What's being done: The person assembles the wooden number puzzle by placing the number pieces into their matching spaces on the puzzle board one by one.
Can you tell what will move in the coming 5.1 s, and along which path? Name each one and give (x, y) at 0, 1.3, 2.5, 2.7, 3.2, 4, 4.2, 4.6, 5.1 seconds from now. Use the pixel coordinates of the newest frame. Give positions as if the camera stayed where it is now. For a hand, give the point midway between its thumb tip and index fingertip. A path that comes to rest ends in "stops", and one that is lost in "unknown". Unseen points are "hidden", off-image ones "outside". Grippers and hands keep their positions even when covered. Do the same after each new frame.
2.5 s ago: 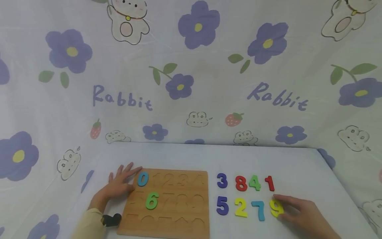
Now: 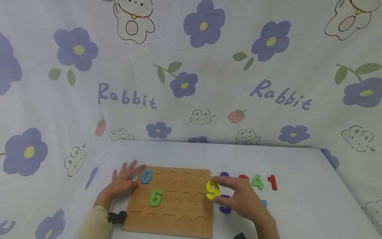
yellow wooden number 9: (213, 191) (201, 201) stops
right hand: (212, 183) (200, 194) (250, 192) (259, 192) (269, 194) (260, 198) (259, 199) (258, 200) (262, 197)

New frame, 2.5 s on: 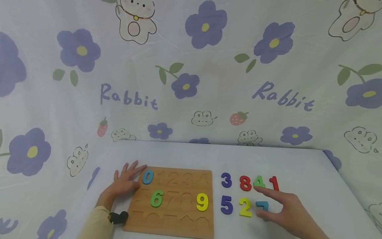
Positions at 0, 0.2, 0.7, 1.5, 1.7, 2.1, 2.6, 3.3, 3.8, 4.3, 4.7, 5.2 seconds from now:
blue wooden number 7: (263, 206) (263, 206) (263, 206) (263, 206) (263, 206) (264, 209) (268, 205) (253, 195) (230, 183) (200, 182) (183, 188) (174, 197)
right hand: (251, 193) (261, 193) (271, 195) (262, 200) (261, 200) (260, 202) (264, 198) (251, 188) (231, 176) (202, 175) (185, 180) (176, 191)

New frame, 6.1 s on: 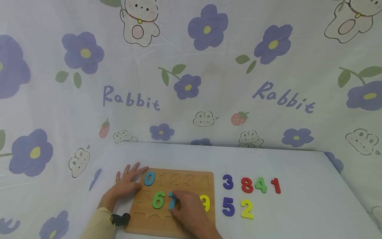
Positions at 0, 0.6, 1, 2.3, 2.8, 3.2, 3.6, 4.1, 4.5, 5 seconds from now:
yellow wooden number 2: (247, 209) (247, 209) (247, 209) (247, 209) (247, 209) (247, 208) (246, 205) (230, 188) (207, 174) (186, 167)
right hand: (175, 194) (185, 193) (216, 189) (248, 194) (243, 198) (243, 199) (243, 195) (229, 180) (209, 168) (189, 161)

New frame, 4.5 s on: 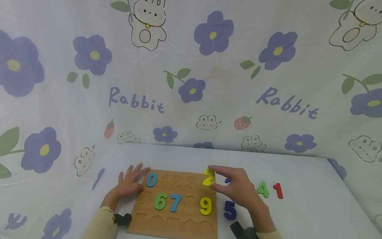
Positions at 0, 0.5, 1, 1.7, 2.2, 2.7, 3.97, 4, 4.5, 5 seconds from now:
yellow wooden number 2: (209, 177) (188, 169) (177, 175) (177, 181) stops
right hand: (211, 171) (192, 164) (181, 168) (181, 173) (181, 173) (195, 164) (236, 194) (235, 194) (231, 198) (229, 200)

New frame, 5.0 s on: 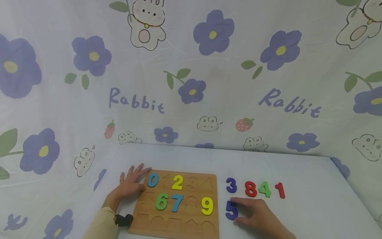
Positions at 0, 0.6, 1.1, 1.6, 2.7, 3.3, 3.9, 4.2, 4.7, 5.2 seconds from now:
purple wooden number 5: (232, 210) (231, 209) (230, 200) (196, 186) (150, 196) (148, 201) stops
right hand: (230, 202) (229, 202) (229, 192) (199, 178) (155, 188) (151, 193) (152, 192) (158, 188) (195, 182) (246, 179)

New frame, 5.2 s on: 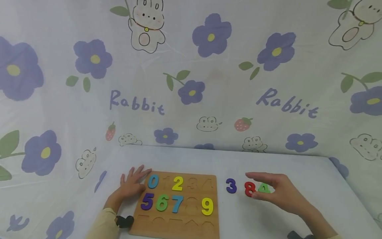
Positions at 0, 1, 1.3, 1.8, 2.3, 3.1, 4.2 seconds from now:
red wooden number 1: (280, 190) (280, 190) (280, 190) (280, 189) (280, 188) (279, 183) (214, 168)
right hand: (245, 178) (283, 181) (278, 183) (274, 183) (274, 182) (273, 177) (215, 162)

